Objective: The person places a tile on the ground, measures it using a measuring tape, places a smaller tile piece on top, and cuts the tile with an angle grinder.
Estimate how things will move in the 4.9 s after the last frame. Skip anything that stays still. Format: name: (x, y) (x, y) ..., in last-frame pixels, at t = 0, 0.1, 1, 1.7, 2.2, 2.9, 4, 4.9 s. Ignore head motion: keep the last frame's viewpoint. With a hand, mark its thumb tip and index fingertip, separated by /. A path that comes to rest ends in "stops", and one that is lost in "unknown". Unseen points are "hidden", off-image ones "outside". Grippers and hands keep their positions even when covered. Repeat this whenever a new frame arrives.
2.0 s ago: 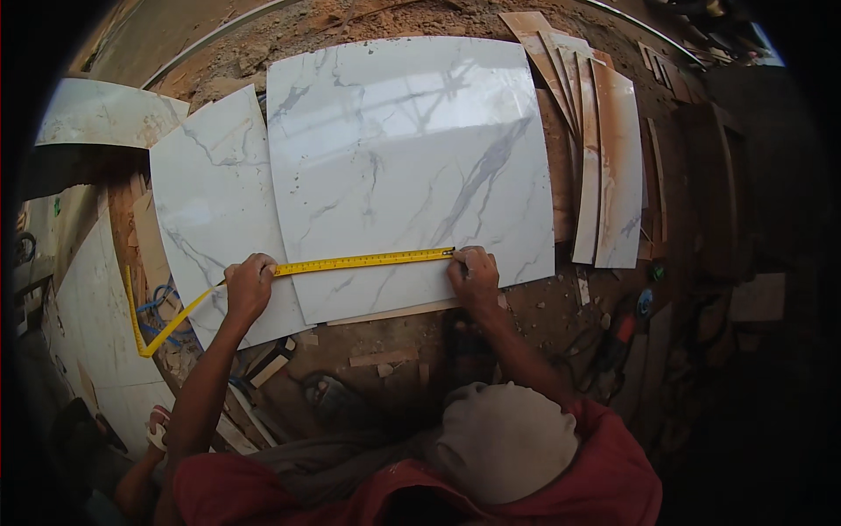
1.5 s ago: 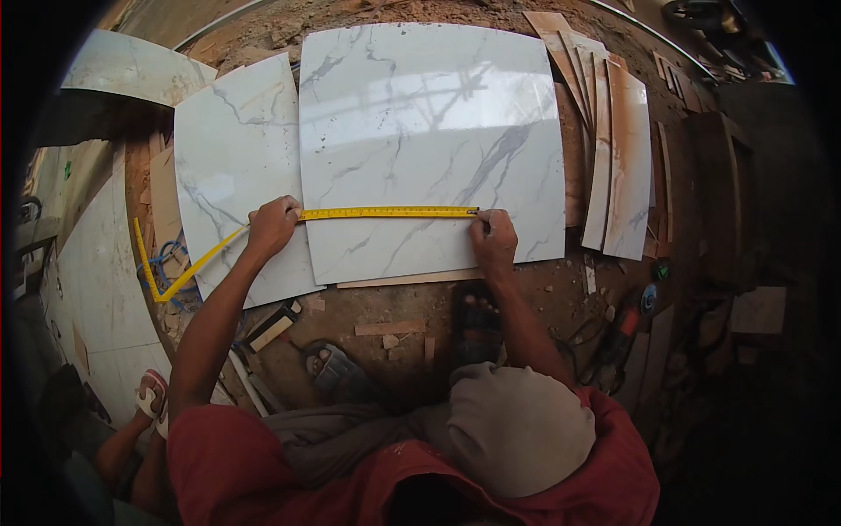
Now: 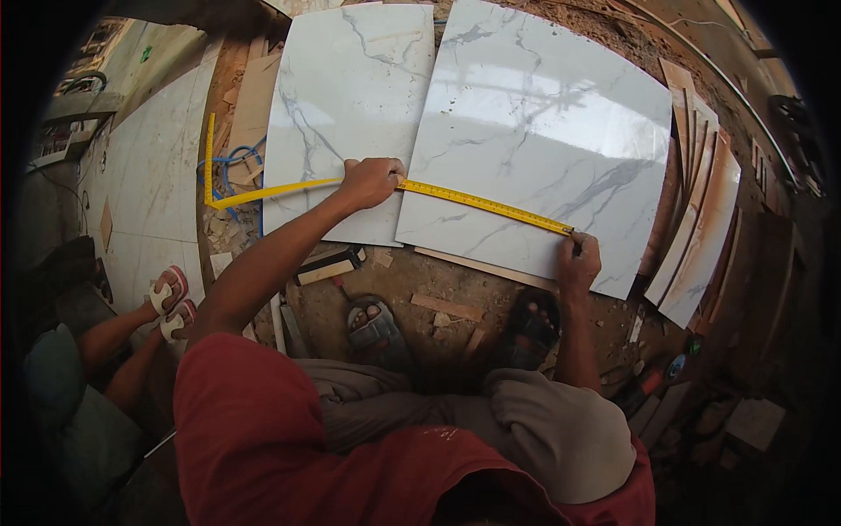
yellow measuring tape: (410, 185) (409, 186) (409, 185) (408, 185) (407, 184) (418, 156) (446, 12) (452, 9)
left hand: (397, 179)/(399, 180) (397, 179)/(398, 180) (392, 177)/(391, 177) (390, 177)/(386, 176) (390, 175)/(385, 174) (394, 146)/(391, 150) (435, 9)/(432, 8) (444, 7)/(443, 7)
right hand: (572, 239)/(575, 236) (571, 239)/(575, 236) (565, 238)/(568, 236) (560, 236)/(565, 235) (559, 233)/(566, 233) (588, 201)/(591, 198) (599, 65)/(602, 67) (606, 63)/(608, 63)

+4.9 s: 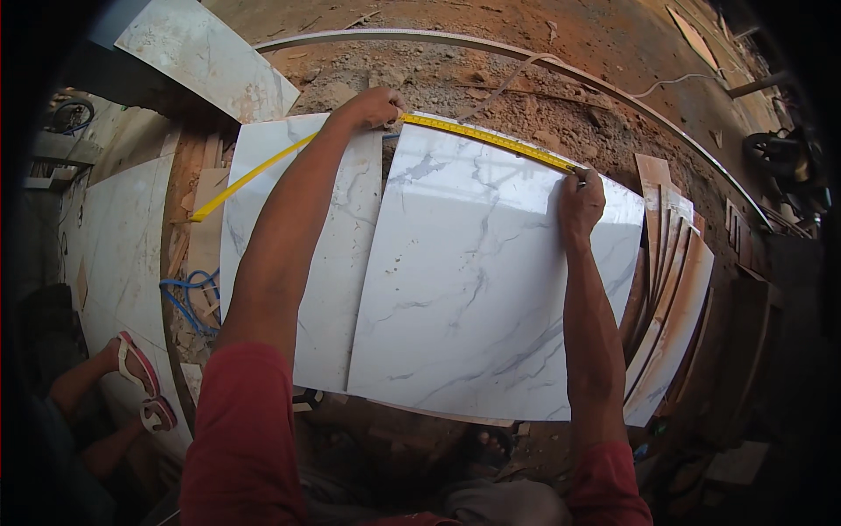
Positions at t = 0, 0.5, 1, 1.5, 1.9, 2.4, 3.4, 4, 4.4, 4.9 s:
yellow measuring tape: (407, 118) (411, 118) (408, 119) (409, 116) (405, 120) (406, 117) (240, 211) (252, 260) (248, 293) (261, 261)
narrow white tile piece with brown dust stain: (679, 329) (679, 329) (679, 329) (679, 329) (679, 329) (679, 329) (679, 329) (660, 314) (671, 326) (666, 332)
left hand: (399, 116)/(399, 112) (399, 113)/(394, 112) (396, 116)/(396, 111) (396, 114)/(395, 112) (390, 119)/(389, 118) (391, 115)/(390, 115) (225, 228)/(226, 219) (273, 239)/(272, 213) (298, 236)/(299, 208) (452, 304)/(455, 272)
right hand: (576, 176)/(577, 174) (573, 174)/(574, 173) (570, 174)/(572, 174) (571, 174)/(573, 174) (567, 175)/(569, 176) (566, 171)/(567, 173) (565, 350)/(580, 339) (633, 397)/(632, 396) (654, 407)/(657, 399) (640, 431)/(653, 407)

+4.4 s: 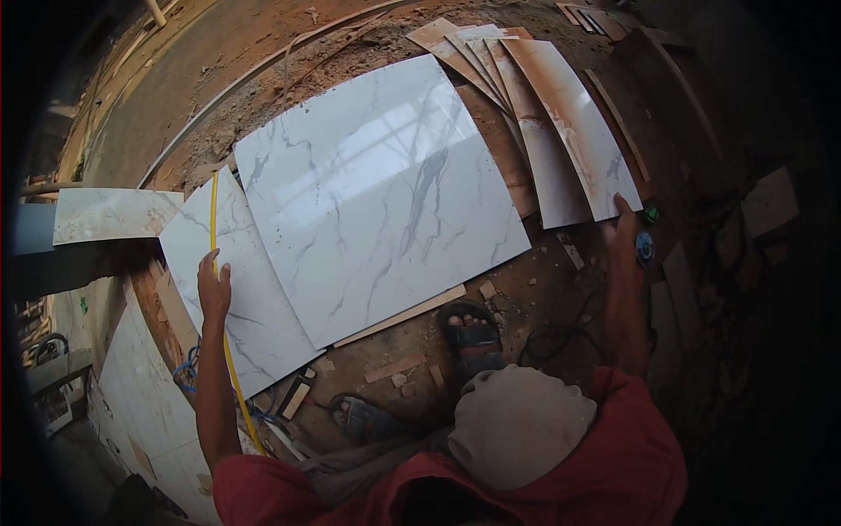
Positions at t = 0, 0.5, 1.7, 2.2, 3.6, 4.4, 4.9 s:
yellow measuring tape: (223, 331) (222, 297) stops
narrow white tile piece with brown dust stain: (578, 124) (555, 124) (360, 189) (359, 191) (360, 188) stops
left hand: (225, 266)/(215, 250) (312, 223)/(309, 205) (319, 190)/(302, 174) (315, 193)/(298, 177) (321, 194)/(305, 178) stops
right hand: (615, 193)/(616, 187) (594, 211)/(595, 186) (400, 286)/(391, 304) (398, 287)/(394, 312) (419, 283)/(410, 301) stops

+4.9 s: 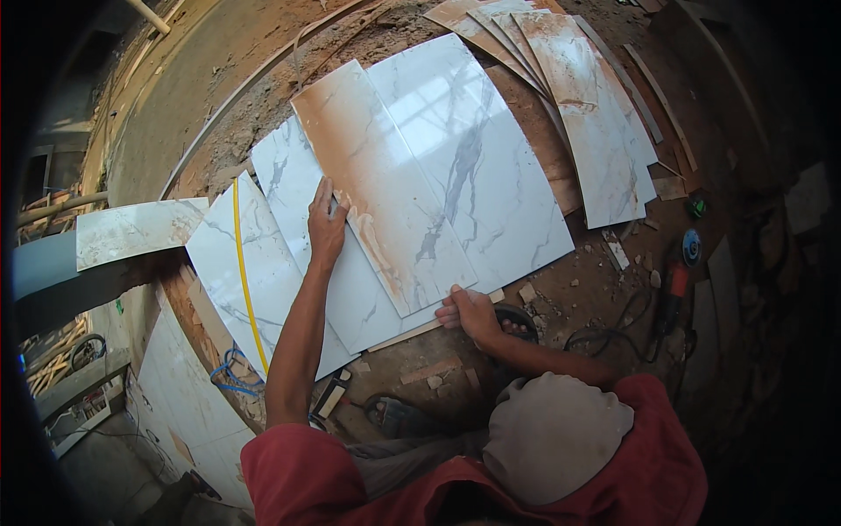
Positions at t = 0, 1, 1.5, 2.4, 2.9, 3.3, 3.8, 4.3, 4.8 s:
red and black angle grinder: (678, 283) (678, 283) (678, 283) (678, 283) (675, 277) (656, 317) (538, 337) (561, 344) (550, 330)
left hand: (346, 201)/(327, 179) (345, 200)/(330, 180) (376, 214)/(359, 186) (393, 214)/(380, 183) (384, 283)/(366, 250) (552, 346)/(544, 310) (525, 346)/(532, 305) (531, 336)/(566, 306) (516, 314)/(550, 295)
right hand: (455, 286)/(446, 304) (454, 285)/(446, 304) (499, 330)/(489, 335) (635, 372)/(654, 361) (655, 278)/(675, 279) (646, 336)/(650, 312) (532, 381)/(536, 324) (550, 380)/(548, 328) (541, 376)/(540, 322)

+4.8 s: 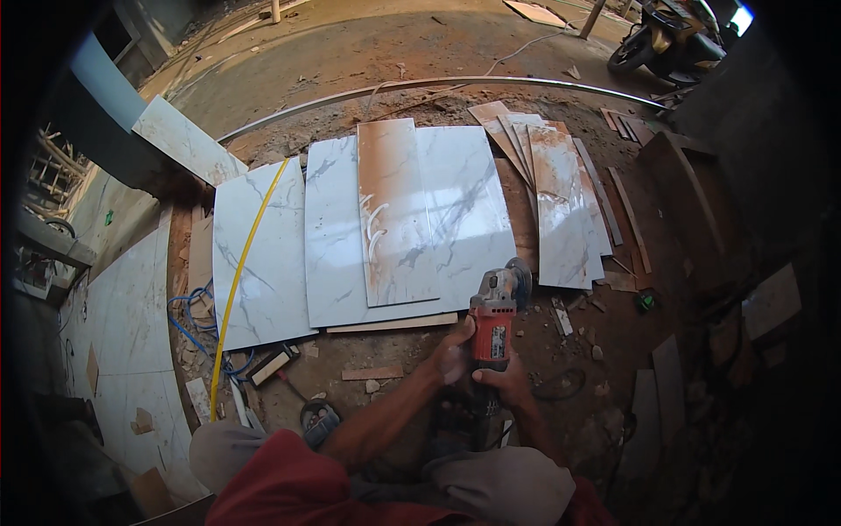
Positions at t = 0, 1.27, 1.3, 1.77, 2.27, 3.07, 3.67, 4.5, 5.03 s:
red and black angle grinder: (491, 337) (420, 167) (416, 163) (403, 140) (400, 141) (402, 143) (402, 146) (402, 153) (403, 155)
left hand: (466, 316)/(497, 319) (397, 275)/(383, 229) stops
right hand: (476, 375)/(484, 338) (410, 196)/(421, 188) (407, 189)/(418, 181) (391, 158)/(397, 163) (389, 157)/(396, 165) (390, 159)/(395, 166) (390, 163)/(396, 170) (391, 171)/(396, 176) (391, 175)/(397, 181)

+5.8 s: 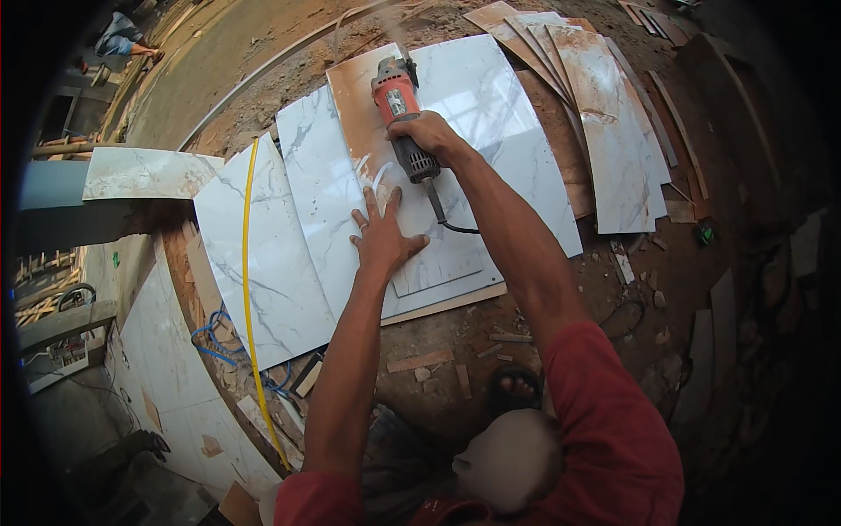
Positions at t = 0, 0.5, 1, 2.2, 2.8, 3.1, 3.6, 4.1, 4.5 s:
red and black angle grinder: (398, 105) (399, 111) (401, 119) (408, 136) (411, 144) (412, 149) (415, 153) (418, 160) (420, 166)
right hand: (389, 136)/(399, 140) (392, 143)/(399, 144) (395, 151)/(404, 153) (402, 171)/(412, 170) (407, 180)/(414, 179) (409, 185)/(416, 186) (412, 191)/(418, 191) (414, 198)/(420, 195) (416, 204)/(423, 201)

